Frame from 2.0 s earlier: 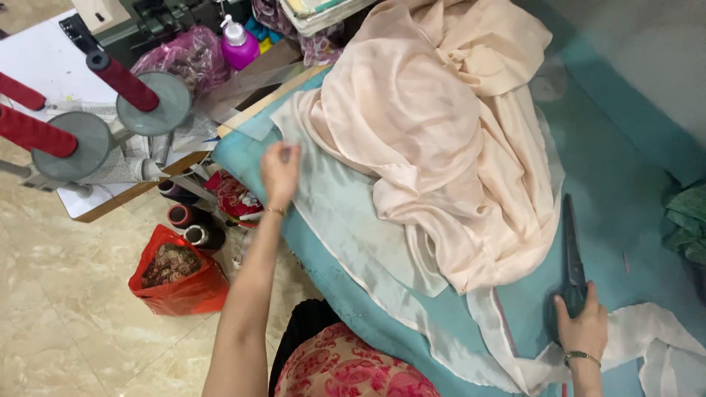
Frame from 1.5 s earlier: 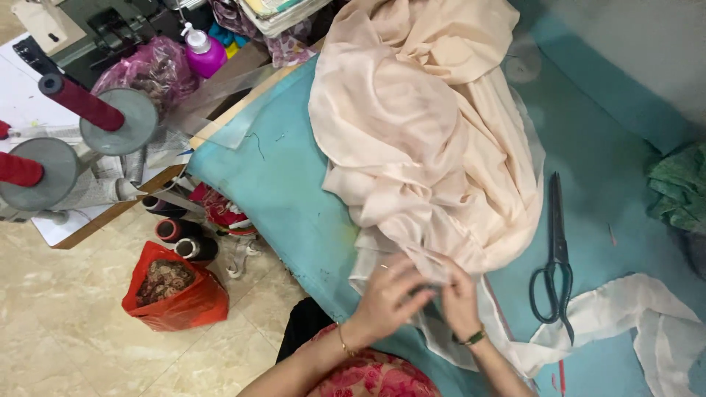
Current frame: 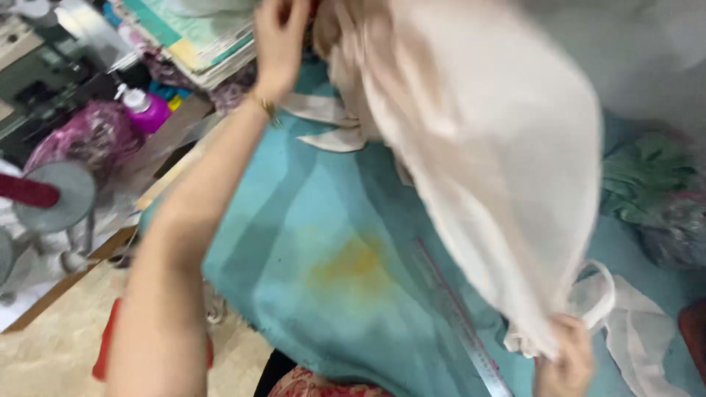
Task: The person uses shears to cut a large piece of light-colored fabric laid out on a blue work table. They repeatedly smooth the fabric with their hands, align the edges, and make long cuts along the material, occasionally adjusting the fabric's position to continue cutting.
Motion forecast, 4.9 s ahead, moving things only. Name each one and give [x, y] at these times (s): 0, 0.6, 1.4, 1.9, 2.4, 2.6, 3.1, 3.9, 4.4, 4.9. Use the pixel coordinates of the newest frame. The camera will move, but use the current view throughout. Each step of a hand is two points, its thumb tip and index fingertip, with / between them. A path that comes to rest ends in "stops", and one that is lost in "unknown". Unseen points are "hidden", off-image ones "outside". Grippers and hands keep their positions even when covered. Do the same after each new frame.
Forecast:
sheer pale peach fabric garment: [463, 143] [445, 169] [501, 161] [397, 176] [396, 177] [394, 178] [389, 187] [388, 184] [388, 186] [393, 188]
left hand: [305, 36]/[307, 41] [361, 132]/[357, 135] unknown
right hand: [556, 334]/[551, 323] [568, 381]/[567, 368] [692, 370]/[686, 353] [460, 362]/[451, 339] [440, 359]/[434, 337] [426, 363]/[426, 337] [416, 268]/[419, 240] [376, 345]/[370, 314] [357, 324]/[351, 295] [388, 324]/[383, 286]

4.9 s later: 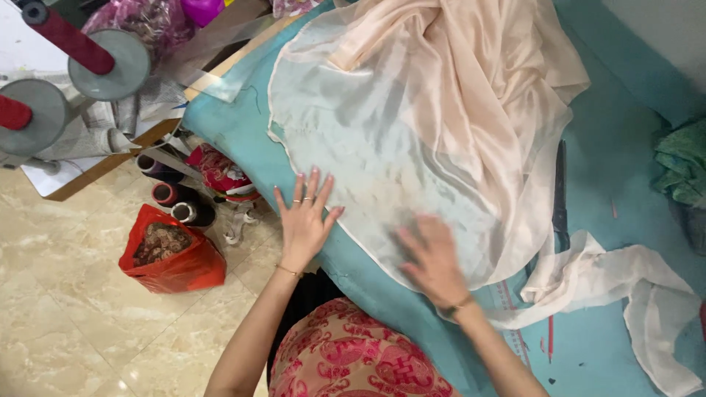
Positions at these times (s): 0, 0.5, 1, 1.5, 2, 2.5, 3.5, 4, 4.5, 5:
large black shears: [559, 214] [559, 214] [559, 214] [547, 223] [623, 269] [635, 292] [527, 387] [529, 374] [516, 375] [512, 370]
left hand: [336, 201]/[322, 169] [382, 253]/[365, 218] [438, 311]/[433, 274] [435, 318]/[436, 284] [435, 318]/[436, 284] [436, 319]/[436, 284] [503, 339]/[520, 345] [464, 330]/[459, 306] [401, 285]/[404, 275] [401, 279]/[405, 276]
right hand: [403, 265]/[405, 227] [531, 265]/[553, 244] [519, 227]/[537, 207] [527, 214]/[552, 206] [582, 242]/[611, 237] [594, 243]/[604, 239] [508, 342]/[495, 351] [547, 392]/[496, 352] [522, 357]/[491, 352] [531, 340]/[491, 359]

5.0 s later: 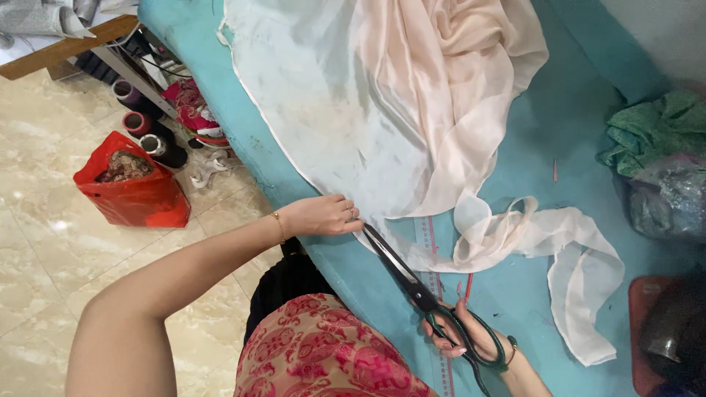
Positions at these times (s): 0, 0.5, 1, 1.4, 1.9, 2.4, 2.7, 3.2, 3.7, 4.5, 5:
large black shears: [424, 298] [483, 303] [452, 275] [445, 275] [444, 275] [439, 271] [438, 269] [416, 250] [403, 238] [392, 226] [386, 219]
left hand: [344, 223]/[349, 221] [382, 281]/[383, 239] [389, 286]/[391, 244] [389, 285]/[393, 245] [390, 285]/[394, 246] [392, 285]/[395, 246] [391, 285]/[396, 246] [392, 285]/[396, 247] [392, 285]/[395, 247] [385, 295]/[396, 254] [331, 217]/[330, 183]
right hand: [464, 297]/[423, 315] [507, 316]/[470, 306] [459, 291]/[443, 260] [443, 295]/[434, 260] [442, 288]/[433, 259] [439, 284]/[431, 256] [437, 281]/[428, 254] [421, 265]/[414, 240] [407, 254]/[402, 232] [397, 238]/[391, 221] [389, 228]/[383, 213]

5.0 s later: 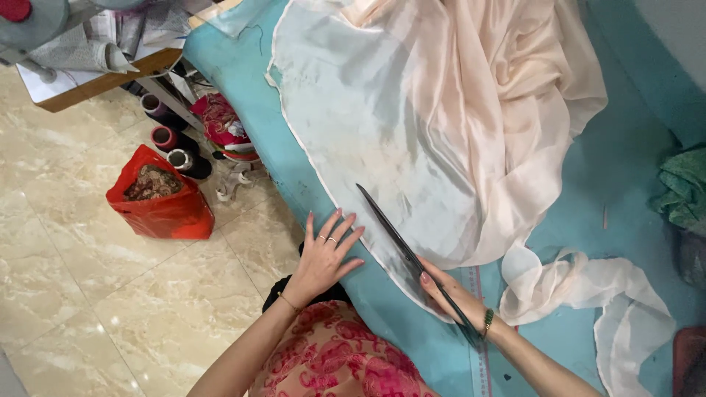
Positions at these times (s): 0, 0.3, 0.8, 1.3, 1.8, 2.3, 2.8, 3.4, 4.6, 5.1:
large black shears: [418, 266] [408, 256] [402, 257] [395, 246] [387, 226] [388, 232] [388, 234] [385, 234] [374, 220] [371, 209]
left hand: [361, 260]/[361, 228] [359, 265]/[360, 230] [359, 272]/[362, 232] [354, 260]/[358, 223] [341, 228]/[335, 190] [323, 193]/[312, 157] [299, 151]/[289, 116] [280, 94]/[272, 100] [281, 110]/[272, 96] [282, 109]/[272, 96]
right hand: [420, 276]/[412, 255] [413, 271]/[406, 251] [408, 267]/[400, 248] [400, 257]/[394, 239] [391, 238]/[387, 223] [390, 241]/[387, 228] [390, 245]/[387, 229] [387, 246]/[386, 230] [378, 227]/[373, 216] [374, 221]/[373, 209]

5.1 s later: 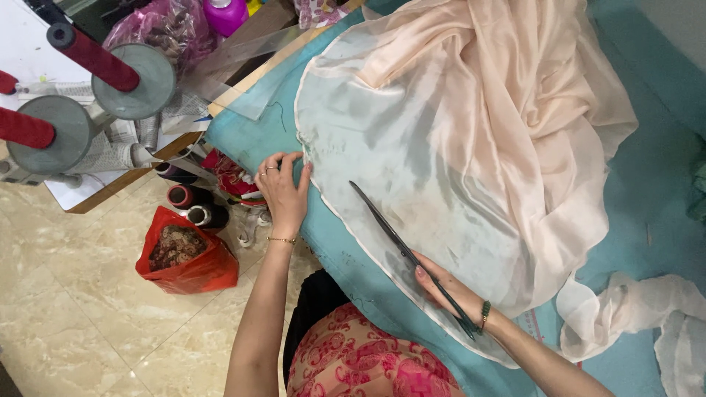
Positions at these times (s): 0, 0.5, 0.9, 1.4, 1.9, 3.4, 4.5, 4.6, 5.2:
large black shears: [408, 255] [400, 247] [403, 247] [397, 245] [389, 244] [373, 223] [357, 200] [356, 199] [344, 193]
right hand: [416, 269]/[408, 251] [404, 264]/[399, 244] [402, 259]/[396, 242] [398, 250]/[390, 236] [401, 257]/[388, 250] [388, 255]/[385, 240] [369, 233]/[371, 219] [369, 232]/[371, 219] [357, 227]/[357, 219]

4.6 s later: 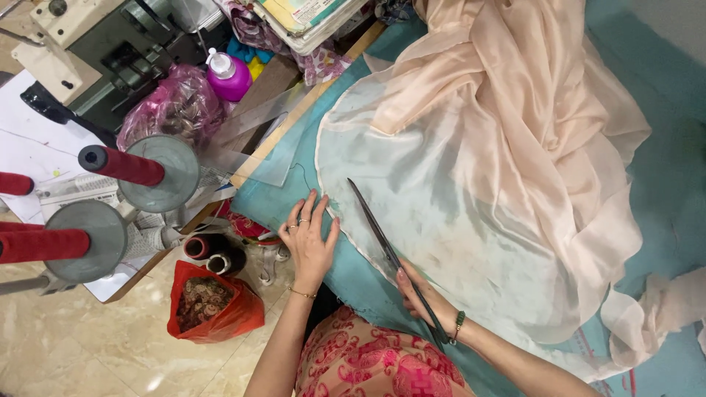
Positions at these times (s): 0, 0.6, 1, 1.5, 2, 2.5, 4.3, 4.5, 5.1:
large black shears: [395, 260] [380, 254] [375, 247] [376, 252] [520, 336] [686, 395] outside stops
sheer pale peach fabric garment: [485, 179] [486, 179] [484, 177] [486, 178] [474, 177] [455, 189] [511, 221] [478, 224] [611, 111]
left hand: [336, 221]/[325, 199] [335, 219]/[324, 197] [334, 219]/[322, 196] [336, 219]/[324, 197] [321, 197]/[301, 172] [297, 184]/[288, 183] [477, 269]/[470, 246] [380, 246]/[400, 240] outside
right hand: [400, 272]/[396, 254] [388, 269]/[383, 257] [381, 266]/[376, 253] [382, 261]/[373, 270] [484, 338]/[508, 303] [638, 381]/[677, 388] unknown

